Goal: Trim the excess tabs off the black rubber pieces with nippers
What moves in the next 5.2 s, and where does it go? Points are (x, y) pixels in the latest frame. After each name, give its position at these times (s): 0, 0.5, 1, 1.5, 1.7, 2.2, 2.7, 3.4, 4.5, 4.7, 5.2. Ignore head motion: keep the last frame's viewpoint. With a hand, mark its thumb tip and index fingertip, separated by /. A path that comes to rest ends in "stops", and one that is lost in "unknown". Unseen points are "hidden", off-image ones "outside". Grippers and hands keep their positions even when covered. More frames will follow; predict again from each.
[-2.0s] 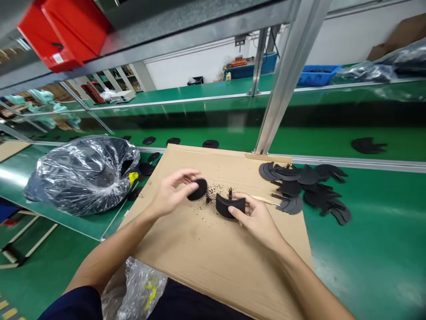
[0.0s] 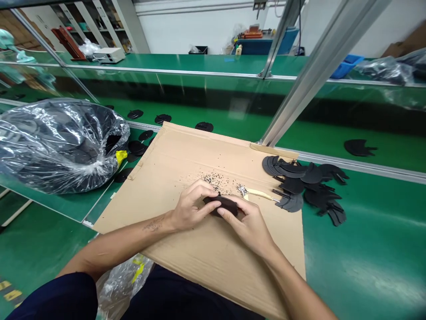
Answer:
cream-handled nippers: (252, 194) (252, 194) (252, 194) (246, 197) (244, 197) (266, 182) (238, 204) (227, 213) (224, 203) stops
black crescent piece with stem: (225, 204) (221, 207) (222, 209) (216, 199) (212, 196) (210, 198) (210, 199) (200, 210) (204, 186) stops
black oval rubber piece: (217, 204) (214, 208) (215, 210) (211, 200) (208, 197) (206, 200) (207, 199) (198, 212) (203, 187) stops
left hand: (219, 202)/(216, 196) (222, 210)/(227, 198) (224, 217)/(230, 201) (217, 198)/(223, 193) (217, 197)/(217, 195) (218, 200)/(214, 199) (222, 210)/(223, 201) (205, 216)/(208, 206) (208, 176)/(210, 178) (209, 177)/(211, 180) (211, 179)/(211, 183)
right hand: (219, 205)/(213, 198) (221, 207)/(211, 205) (220, 209)/(209, 209) (238, 205)/(241, 186) (242, 199)/(240, 187) (276, 173)/(252, 174) (234, 209)/(224, 190) (227, 216)/(213, 201) (225, 202)/(220, 192) (226, 202)/(220, 192) (229, 200)/(220, 193)

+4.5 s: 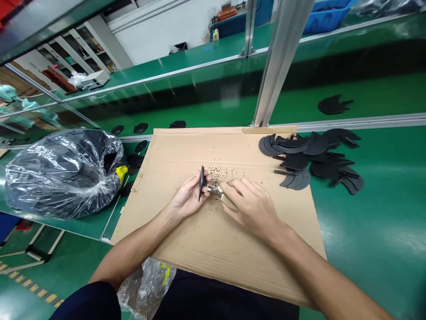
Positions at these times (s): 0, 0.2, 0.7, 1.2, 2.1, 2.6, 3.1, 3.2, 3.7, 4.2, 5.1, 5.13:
cream-handled nippers: (223, 196) (223, 195) (222, 193) (246, 184) (255, 184) stops
black crescent piece with stem: (202, 182) (202, 184) (202, 184) (216, 186) (224, 197) (227, 195) (235, 212) (237, 219) (232, 232) (232, 213) (220, 192) (217, 190)
black oval rubber piece: (201, 184) (201, 186) (202, 186) (214, 186) (222, 201) (223, 196) (233, 212) (236, 219) (231, 232) (230, 213) (217, 192) (216, 190)
left hand: (204, 172)/(205, 174) (205, 172)/(206, 175) (207, 175)/(207, 178) (207, 184)/(200, 180) (213, 199)/(215, 187) (216, 196)/(214, 191) (218, 208)/(219, 206) (219, 215)/(220, 211) (216, 225)/(220, 221) (218, 217)/(216, 210) (212, 191)/(219, 185) (213, 189)/(218, 186)
right hand: (224, 194)/(218, 185) (226, 194)/(218, 185) (228, 191)/(218, 186) (240, 184)/(246, 179) (221, 188)/(220, 189) (218, 201)/(211, 189) (220, 200)/(216, 203) (219, 207)/(219, 208) (215, 222)/(220, 221) (217, 203)/(215, 203) (228, 193)/(223, 199) (229, 193)/(222, 197)

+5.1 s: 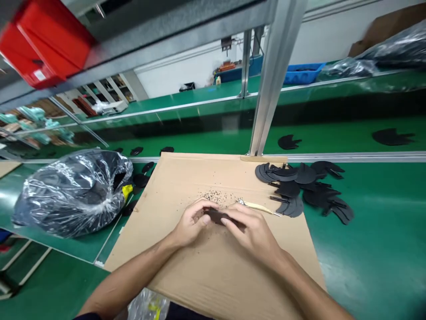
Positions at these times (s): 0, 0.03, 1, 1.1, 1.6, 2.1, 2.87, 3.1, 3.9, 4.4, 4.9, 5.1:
black crescent piece with stem: (217, 216) (214, 213) (206, 150) (196, 148) stops
black oval rubber piece: (214, 216) (213, 213) (205, 150) (195, 148) stops
black crescent piece with stem: (288, 142) (288, 142) (288, 142) (288, 142) (280, 150) (226, 145) (227, 205) (213, 263) (209, 239) (223, 210) (224, 210) (222, 220)
black oval rubber piece: hidden hidden hidden hidden hidden hidden (124, 209) (122, 208) (155, 217) (198, 231) (200, 221) (209, 217)
left hand: (209, 213)/(216, 208) (210, 212)/(215, 209) (220, 147)/(218, 148) (236, 146)/(232, 147) (283, 148)/(277, 140) (227, 143)/(220, 143) (125, 201)/(129, 204) (122, 204)/(128, 206) (141, 204)/(158, 206) (203, 223)/(204, 223) (207, 216)/(204, 212) (212, 207)/(206, 205)
right hand: (224, 216)/(219, 222) (224, 217)/(218, 220) (228, 220)/(225, 218) (227, 223)/(224, 220) (227, 223)/(227, 224) (238, 209)/(229, 195) (220, 202)/(222, 195) (208, 266)/(217, 262) (203, 238)/(210, 243) (222, 205)/(223, 205) (220, 211)/(225, 201) (214, 226)/(215, 217)

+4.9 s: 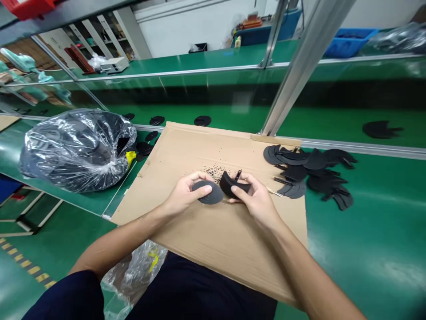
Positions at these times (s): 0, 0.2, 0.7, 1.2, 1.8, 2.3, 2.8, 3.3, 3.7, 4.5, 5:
black crescent piece with stem: (232, 185) (229, 194) (223, 200) (224, 200) (220, 195) (219, 202) (219, 202) (216, 204) (214, 212) stops
black oval rubber piece: (207, 192) (217, 189) (217, 195) (217, 196) (214, 195) (214, 202) (213, 202) (212, 206) (211, 213) stops
left hand: (215, 188)/(211, 184) (221, 180)/(215, 178) (220, 189)/(219, 184) (220, 190)/(216, 188) (222, 200)/(226, 182) (224, 205)/(228, 191) (222, 210)/(229, 193) (218, 200)/(224, 200) (219, 207)/(222, 206) (217, 203)/(221, 201) (220, 207)/(219, 208)
right hand: (229, 185)/(233, 177) (221, 197)/(222, 190) (217, 200)/(219, 204) (216, 201)/(215, 198) (222, 195)/(209, 187) (219, 200)/(208, 197) (217, 201)/(208, 199) (219, 201)/(222, 195) (222, 205)/(221, 203) (223, 202)/(221, 201) (224, 208)/(224, 213)

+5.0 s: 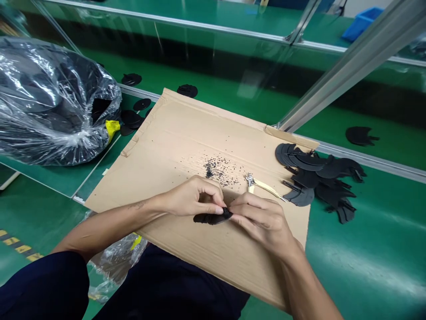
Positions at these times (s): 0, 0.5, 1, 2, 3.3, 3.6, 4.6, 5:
cream-handled nippers: (258, 186) (258, 186) (258, 186) (258, 186) (246, 186) (244, 186) (246, 183) (259, 183)
black crescent piece with stem: (215, 216) (214, 215) (215, 218) (216, 218) (215, 194) (216, 187) (212, 183) (213, 184)
black oval rubber piece: (211, 217) (210, 217) (211, 220) (212, 219) (214, 195) (214, 188) (210, 184) (212, 185)
left hand: (225, 211)/(222, 212) (224, 210)/(220, 211) (225, 209)/(226, 210) (225, 213)/(224, 214) (211, 192)/(231, 179) (213, 186)/(230, 168) (209, 179)/(227, 164) (215, 175)/(217, 174)
right hand: (230, 214)/(228, 220) (229, 212)/(226, 217) (232, 213)/(224, 213) (228, 215)/(226, 217) (248, 193)/(244, 174) (249, 192)/(243, 171) (249, 191)/(246, 170) (263, 184)/(246, 172)

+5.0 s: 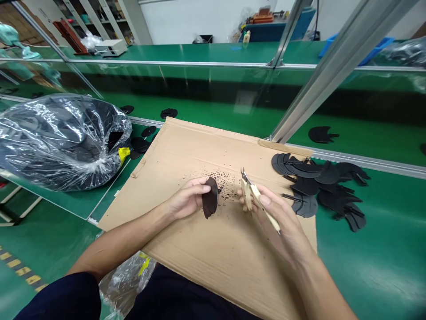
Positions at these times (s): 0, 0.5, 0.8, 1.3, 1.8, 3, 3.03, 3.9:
cream-handled nippers: (252, 193) (238, 209) (233, 209) (231, 208) (240, 196) (239, 196) (239, 196) (228, 198)
black crescent piece with stem: (210, 197) (205, 195) (204, 197) (202, 198) (212, 206) (213, 182) (213, 181) (211, 185)
black oval rubber piece: (210, 198) (203, 196) (202, 197) (200, 198) (212, 203) (212, 182) (211, 181) (209, 186)
left hand: (211, 188)/(214, 188) (210, 187)/(219, 185) (210, 189)/(219, 187) (211, 187)/(211, 192) (212, 194)/(211, 193) (210, 182)/(212, 167) (210, 180)/(212, 167) (209, 184)/(216, 178)
right hand: (255, 194)/(240, 183) (230, 213)/(227, 196) (229, 215)/(226, 197) (231, 214)/(225, 198) (241, 197)/(239, 186) (236, 199)/(237, 186) (235, 199)/(237, 186) (232, 200)/(229, 190)

